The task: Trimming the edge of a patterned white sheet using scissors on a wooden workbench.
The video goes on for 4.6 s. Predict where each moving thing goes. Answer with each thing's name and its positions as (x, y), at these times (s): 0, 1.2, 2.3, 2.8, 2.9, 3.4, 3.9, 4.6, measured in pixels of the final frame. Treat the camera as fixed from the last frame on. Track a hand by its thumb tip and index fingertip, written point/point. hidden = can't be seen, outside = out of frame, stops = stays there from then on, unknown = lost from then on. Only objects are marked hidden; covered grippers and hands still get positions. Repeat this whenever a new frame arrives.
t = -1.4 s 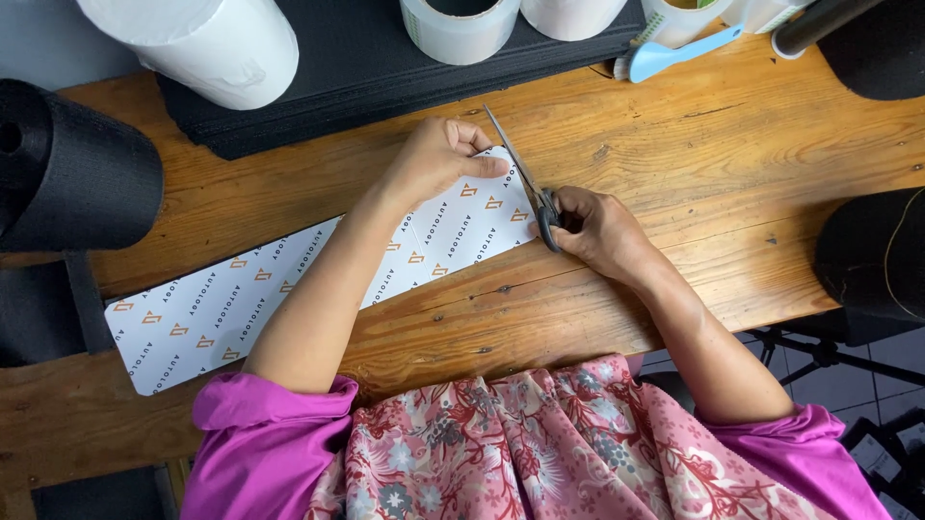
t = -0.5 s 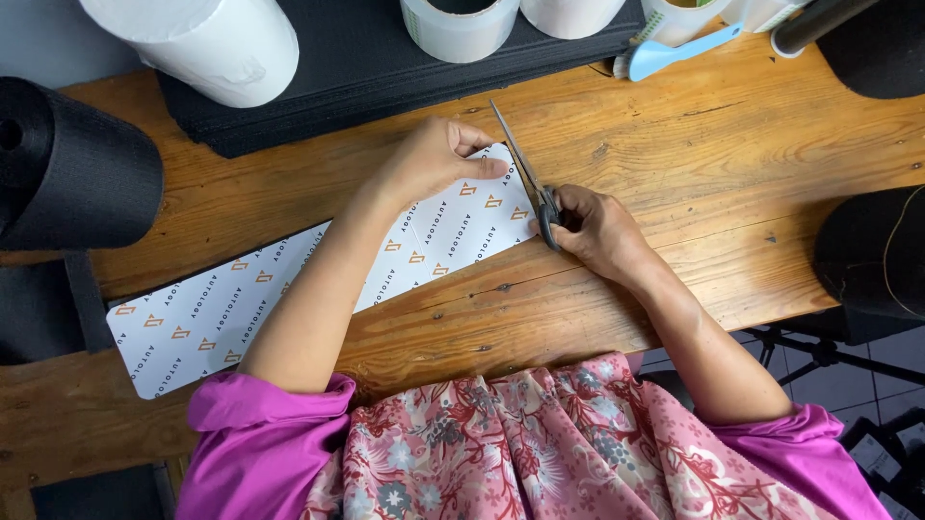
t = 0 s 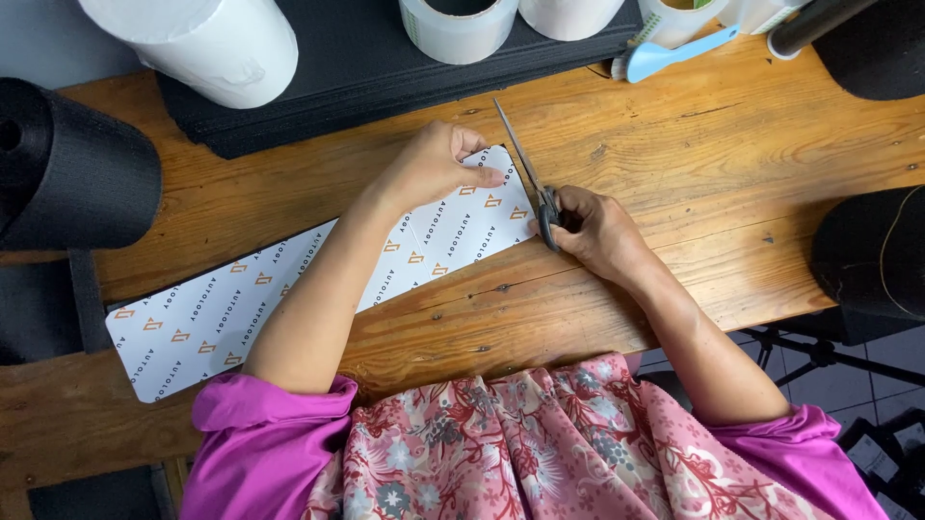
black-handled scissors: (541, 194) (551, 262) (548, 257) (550, 257) (550, 257) (550, 254) (554, 265) (553, 263)
white patterned sheet with black backing: (330, 274) (329, 291) (330, 303) stops
left hand: (502, 181)/(494, 172) (509, 216)/(505, 200) (509, 218)/(508, 204) (512, 214)/(506, 205) (512, 216)/(507, 207) (516, 220)/(510, 208) (520, 224)/(514, 210) (521, 222)/(513, 215)
right hand: (534, 230)/(550, 227) (556, 293)/(552, 326) (547, 284)/(563, 311) (549, 289)/(564, 313) (547, 293)/(565, 311) (542, 291)/(561, 312) (550, 297)/(565, 315) (546, 297)/(570, 313)

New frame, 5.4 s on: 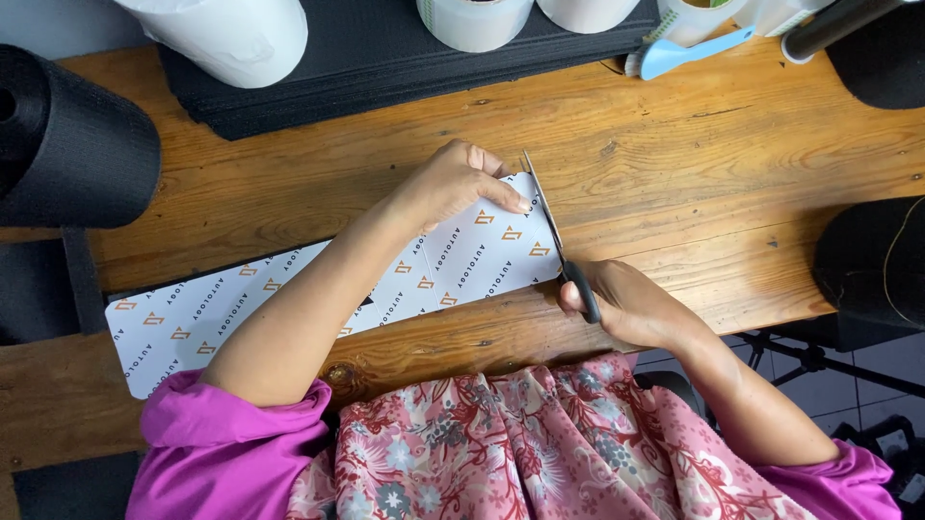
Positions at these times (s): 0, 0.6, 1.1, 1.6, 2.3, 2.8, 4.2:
black-handled scissors: (559, 254) (558, 252) (554, 243) (550, 238) (552, 239) (551, 230) (568, 147)
white patterned sheet with black backing: (338, 286) (337, 289) (334, 283) (330, 280) (331, 281) (332, 280) (317, 268)
left hand: (530, 211)/(523, 201) (528, 211)/(517, 203) (522, 196)/(513, 190) (516, 194)/(509, 185) (517, 198)/(509, 187) (522, 202)/(513, 191) (503, 182)/(491, 177)
right hand: (558, 288)/(576, 313) (559, 288)/(572, 311) (551, 277)/(562, 302) (549, 275)/(562, 299) (549, 279)/(567, 294) (542, 271)/(564, 284) (589, 180)/(611, 163)

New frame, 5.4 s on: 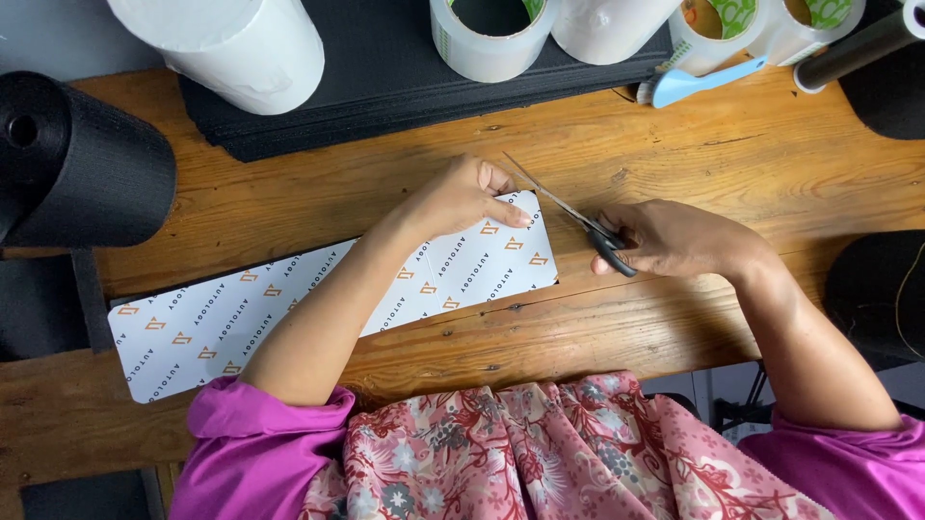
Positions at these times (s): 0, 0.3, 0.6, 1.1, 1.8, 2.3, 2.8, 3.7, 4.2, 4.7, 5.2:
right hand: (586, 273)/(623, 257) (581, 271)/(618, 258) (580, 272)/(621, 256) (588, 276)/(626, 259) (586, 274)/(620, 262) (586, 271)/(615, 263) (580, 274)/(611, 264) (579, 273)/(610, 263) (578, 271)/(611, 263) (577, 277)/(609, 269) (574, 274)/(601, 269)

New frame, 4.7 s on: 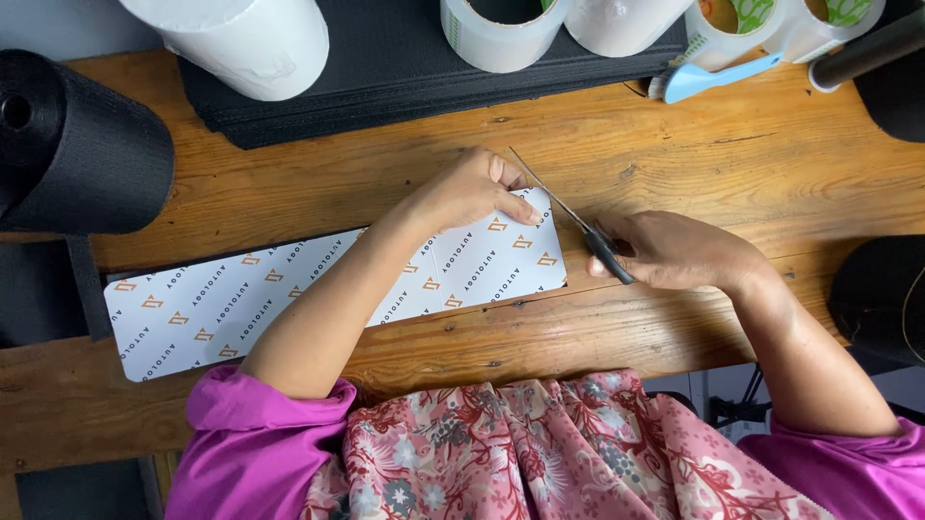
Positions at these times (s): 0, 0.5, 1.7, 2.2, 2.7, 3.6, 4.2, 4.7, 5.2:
right hand: (582, 273)/(614, 265) (580, 270)/(606, 265) (578, 274)/(601, 274) (579, 274)/(598, 270) (579, 273)/(599, 271) (564, 275)/(589, 273) stops

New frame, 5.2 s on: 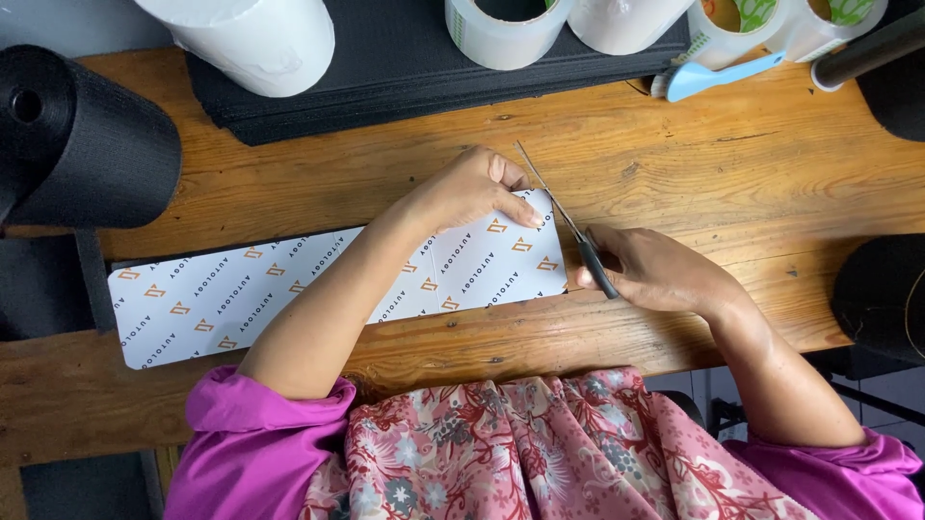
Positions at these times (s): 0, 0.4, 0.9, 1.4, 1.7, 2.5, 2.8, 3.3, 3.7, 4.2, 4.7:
black-handled scissors: (575, 230) (575, 228) (573, 228) (577, 231) (580, 232) (577, 187) (598, 176) (583, 160) (576, 162) (570, 173) (593, 211)
white patterned sheet with black backing: (340, 279) (340, 278) (337, 278) (335, 276) (335, 276) (321, 270) (315, 269) stops
left hand: (542, 226)/(530, 216) (539, 223)/(528, 216) (532, 222)/(522, 215) (538, 231)/(528, 221) (538, 234)/(528, 224) (517, 217)/(514, 207) (511, 213)/(506, 205) (506, 206)/(507, 198) (504, 201)/(502, 196) (505, 200)/(497, 199) (510, 186)/(508, 182)
right hand: (573, 282)/(593, 273) (566, 279)/(589, 273) (572, 277)/(598, 271) (578, 280)/(611, 270) (583, 281)/(617, 276) (588, 234)/(608, 222) (622, 212)/(646, 185) (608, 192)/(630, 163) (598, 189)/(616, 160) (600, 194)/(614, 171) (510, 215)/(527, 212)

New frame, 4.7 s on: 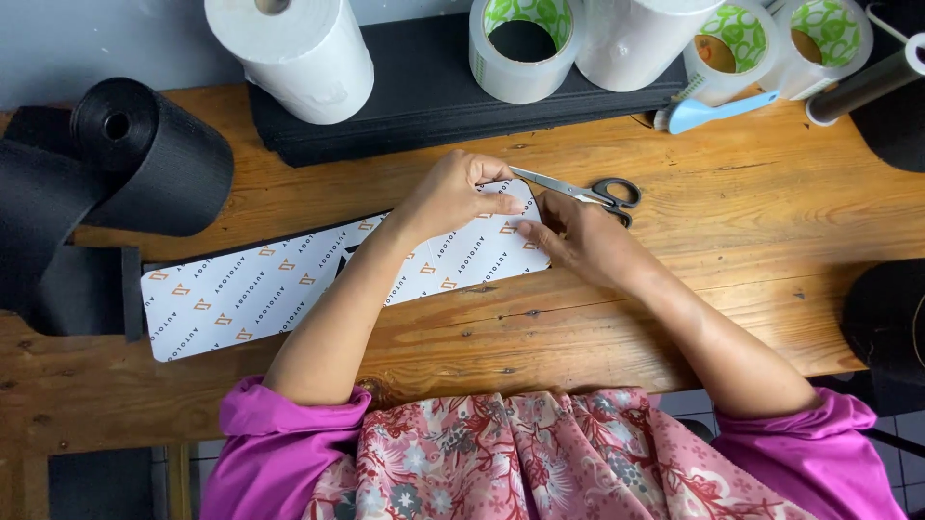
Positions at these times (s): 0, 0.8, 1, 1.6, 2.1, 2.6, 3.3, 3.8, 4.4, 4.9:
white patterned sheet with black backing: (347, 269) (382, 247) (403, 242) (393, 332) (393, 307) (359, 322) (346, 309) stops
left hand: (524, 205)/(522, 201) (438, 202)/(438, 173) (372, 222)/(371, 194) (378, 290)/(378, 270) (431, 276)/(418, 219) (477, 209)/(467, 176) (483, 175)/(449, 191) (475, 175)/(451, 187) (466, 180)/(442, 192) (475, 184)/(444, 200)
right hand: (524, 231)/(539, 230) (562, 180)/(571, 194) (585, 168)/(592, 183) (541, 210)/(560, 221) (542, 180)/(555, 192) (513, 208)/(522, 215) (491, 219)/(508, 231) (492, 213)/(506, 230) (536, 216)/(544, 206) (503, 217)/(512, 232)

